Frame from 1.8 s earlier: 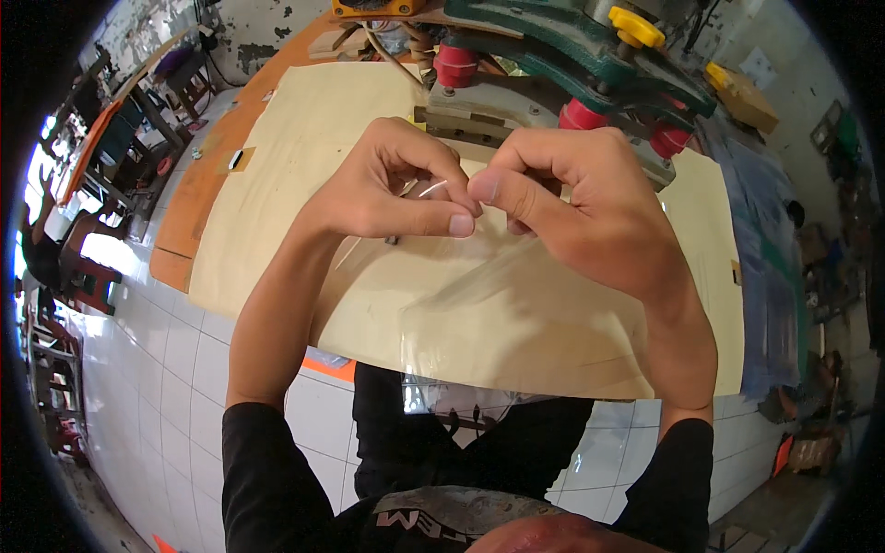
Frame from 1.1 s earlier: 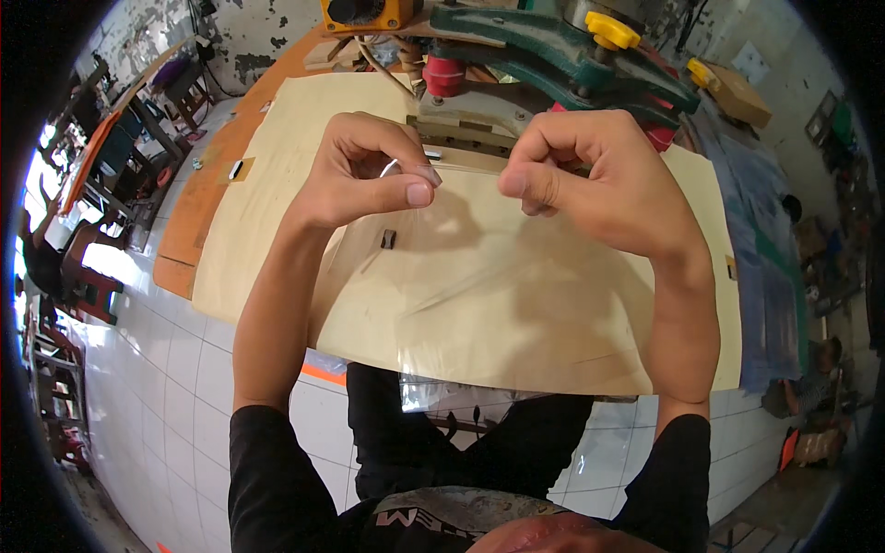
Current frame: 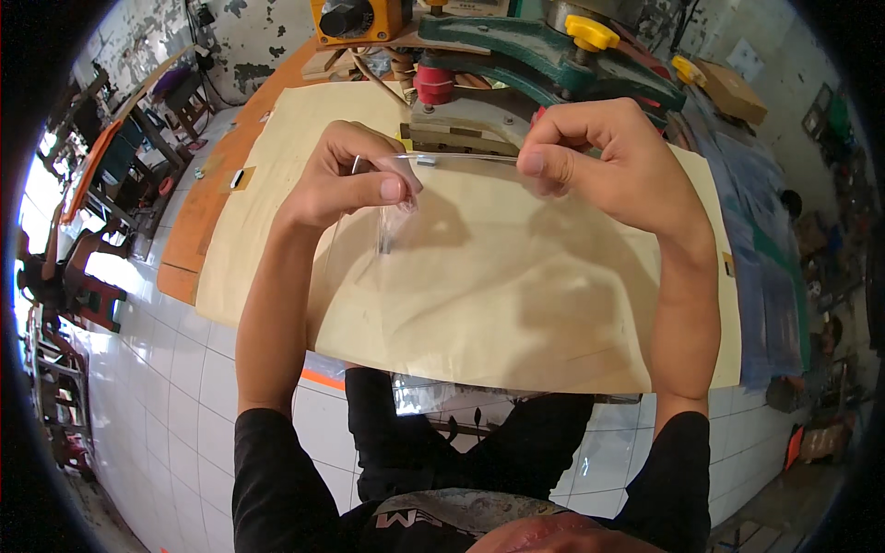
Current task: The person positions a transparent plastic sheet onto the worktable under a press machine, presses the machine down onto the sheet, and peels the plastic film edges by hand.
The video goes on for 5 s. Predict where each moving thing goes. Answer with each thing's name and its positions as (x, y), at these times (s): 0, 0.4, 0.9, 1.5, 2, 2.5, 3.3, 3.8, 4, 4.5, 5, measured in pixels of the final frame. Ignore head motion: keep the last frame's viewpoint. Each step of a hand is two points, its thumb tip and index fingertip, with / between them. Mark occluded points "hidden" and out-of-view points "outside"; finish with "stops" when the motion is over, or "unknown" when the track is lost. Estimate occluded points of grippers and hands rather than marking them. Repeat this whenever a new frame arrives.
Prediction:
transparent plastic sheet: (498, 276) (498, 276) (504, 274) (510, 268) (516, 264) (518, 265) (515, 262) (512, 259) stops
left hand: (397, 200)/(407, 197) (379, 183)/(387, 188) (366, 178)/(383, 179) (345, 163)/(365, 165) (348, 161)/(370, 170) (347, 160)/(365, 171) (347, 160)/(361, 167) (333, 149)/(348, 159) (333, 146)/(347, 157) (334, 146)/(346, 156) (317, 138)/(327, 152)
right hand: (522, 169)/(528, 169) (531, 180)/(541, 174) (536, 155)/(547, 168) (561, 178)/(571, 173) (580, 158)/(580, 169) (587, 171)/(591, 172) (608, 176)/(609, 173) (629, 179)/(631, 176) (631, 174)/(633, 175) (619, 186)/(609, 168) (630, 185)/(629, 174)

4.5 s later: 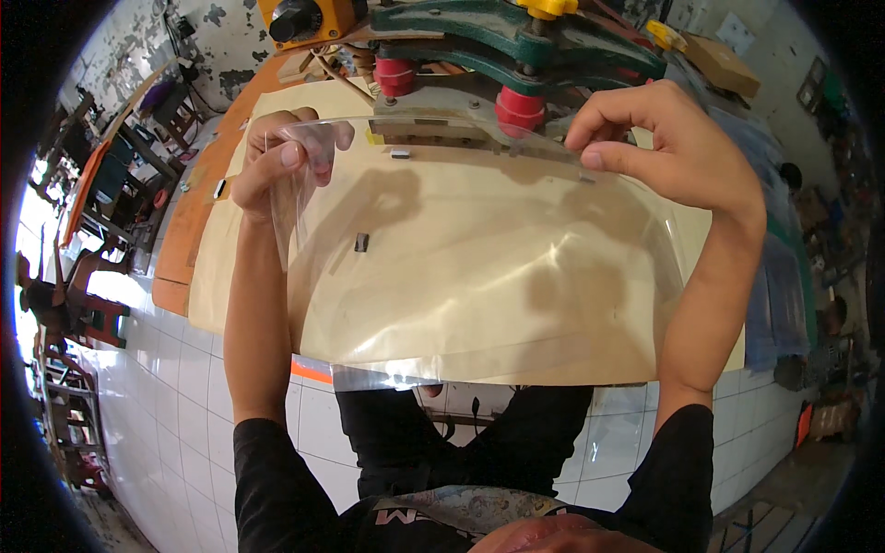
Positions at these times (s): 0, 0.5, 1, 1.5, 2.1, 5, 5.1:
transparent plastic sheet: (477, 249) (482, 244) (479, 230) (486, 230) (505, 291) (484, 328) (477, 329)
left hand: (288, 151)/(303, 160) (273, 146)/(286, 158) (265, 146)/(282, 151) (267, 142)/(284, 143) (324, 152)/(332, 157) (346, 339)/(361, 295) (342, 342)/(356, 299)
right hand: (593, 163)/(582, 145) (607, 162)/(605, 150) (608, 120)/(606, 121) (612, 124)/(629, 139) (648, 169)/(652, 180) unknown

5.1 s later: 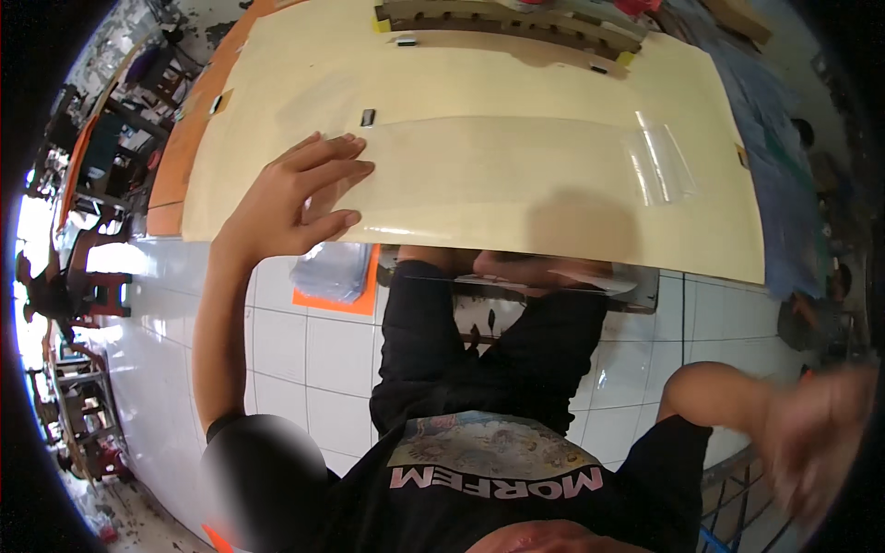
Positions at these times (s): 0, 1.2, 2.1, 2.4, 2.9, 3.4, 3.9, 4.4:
transparent plastic sheet: (498, 196) (520, 141) (508, 169) (505, 161) (487, 148) (485, 147) (482, 148) (489, 155)
left hand: (350, 214)/(366, 168) (181, 85)/(188, 67) (170, 115)/(170, 96) (226, 95)/(214, 81) (233, 88)/(224, 81) (230, 88)/(216, 83) (297, 77)/(264, 79) (292, 82)/(252, 81)

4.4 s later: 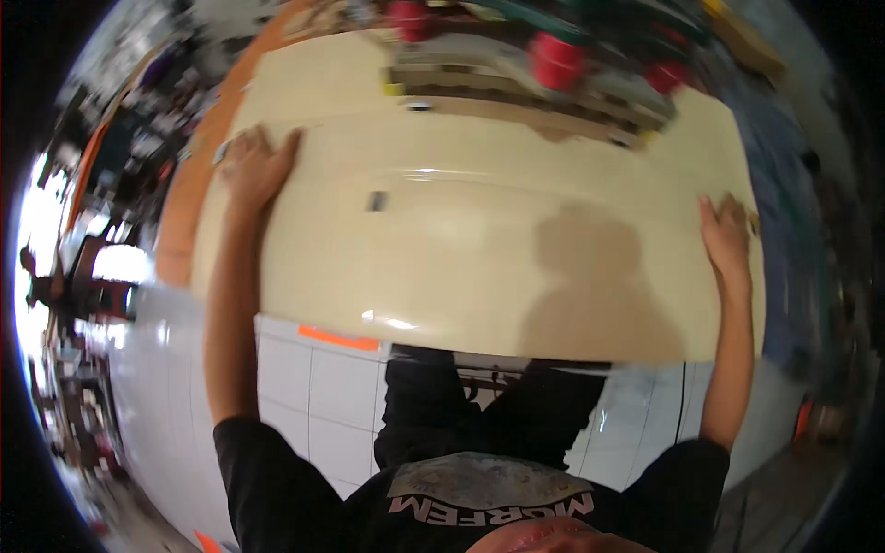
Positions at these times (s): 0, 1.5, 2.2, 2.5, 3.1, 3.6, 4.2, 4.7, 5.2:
transparent plastic sheet: (498, 228) (497, 226) (476, 230) (490, 232) (493, 224) (478, 230) (496, 222) (515, 229) (529, 232)
right hand: (704, 200)/(732, 195) (699, 184)/(701, 161) (443, 262)/(423, 194) unknown

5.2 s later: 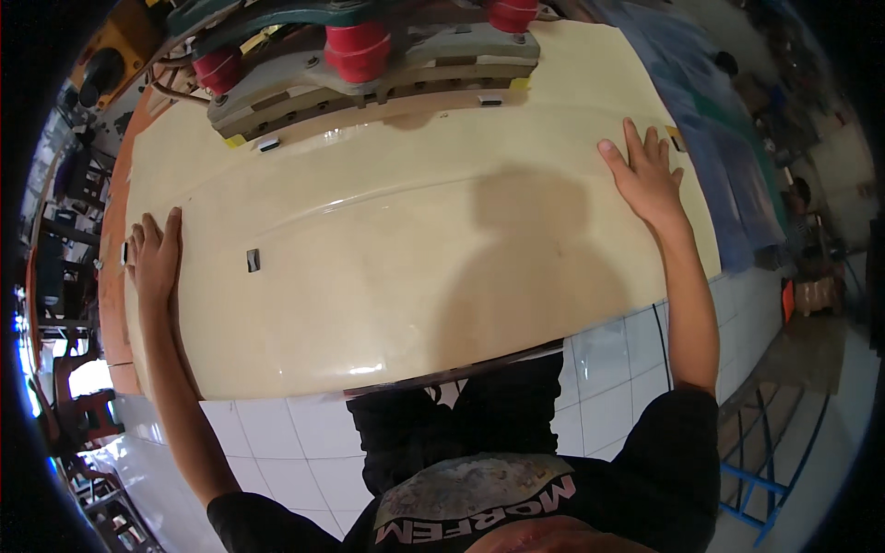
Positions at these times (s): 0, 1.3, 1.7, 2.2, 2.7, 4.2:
transparent plastic sheet: (422, 232) (387, 240) (387, 240) (387, 241) (366, 240) (405, 247)

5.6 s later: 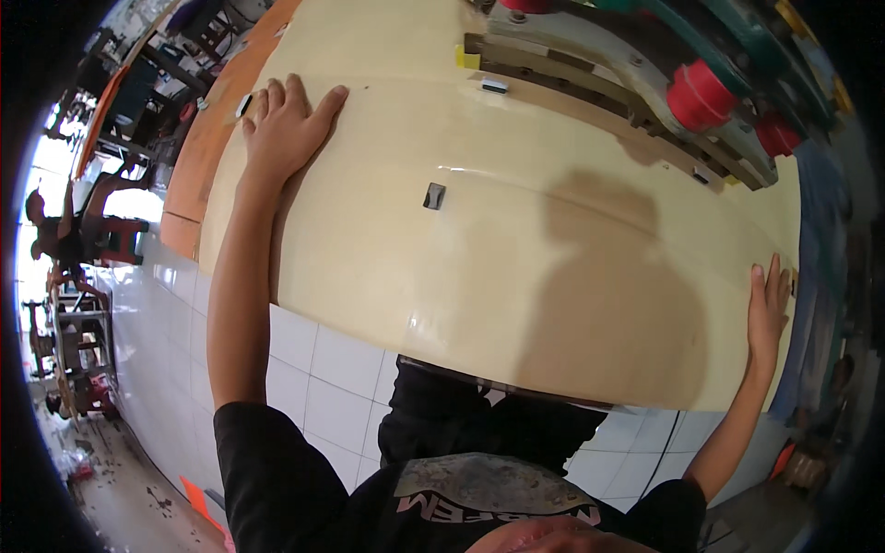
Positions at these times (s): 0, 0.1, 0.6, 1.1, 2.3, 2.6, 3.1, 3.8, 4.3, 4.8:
transparent plastic sheet: (536, 238) (538, 237) (542, 233) (540, 237) (541, 238) (541, 239) (540, 237) (570, 241) (566, 241) (562, 240)

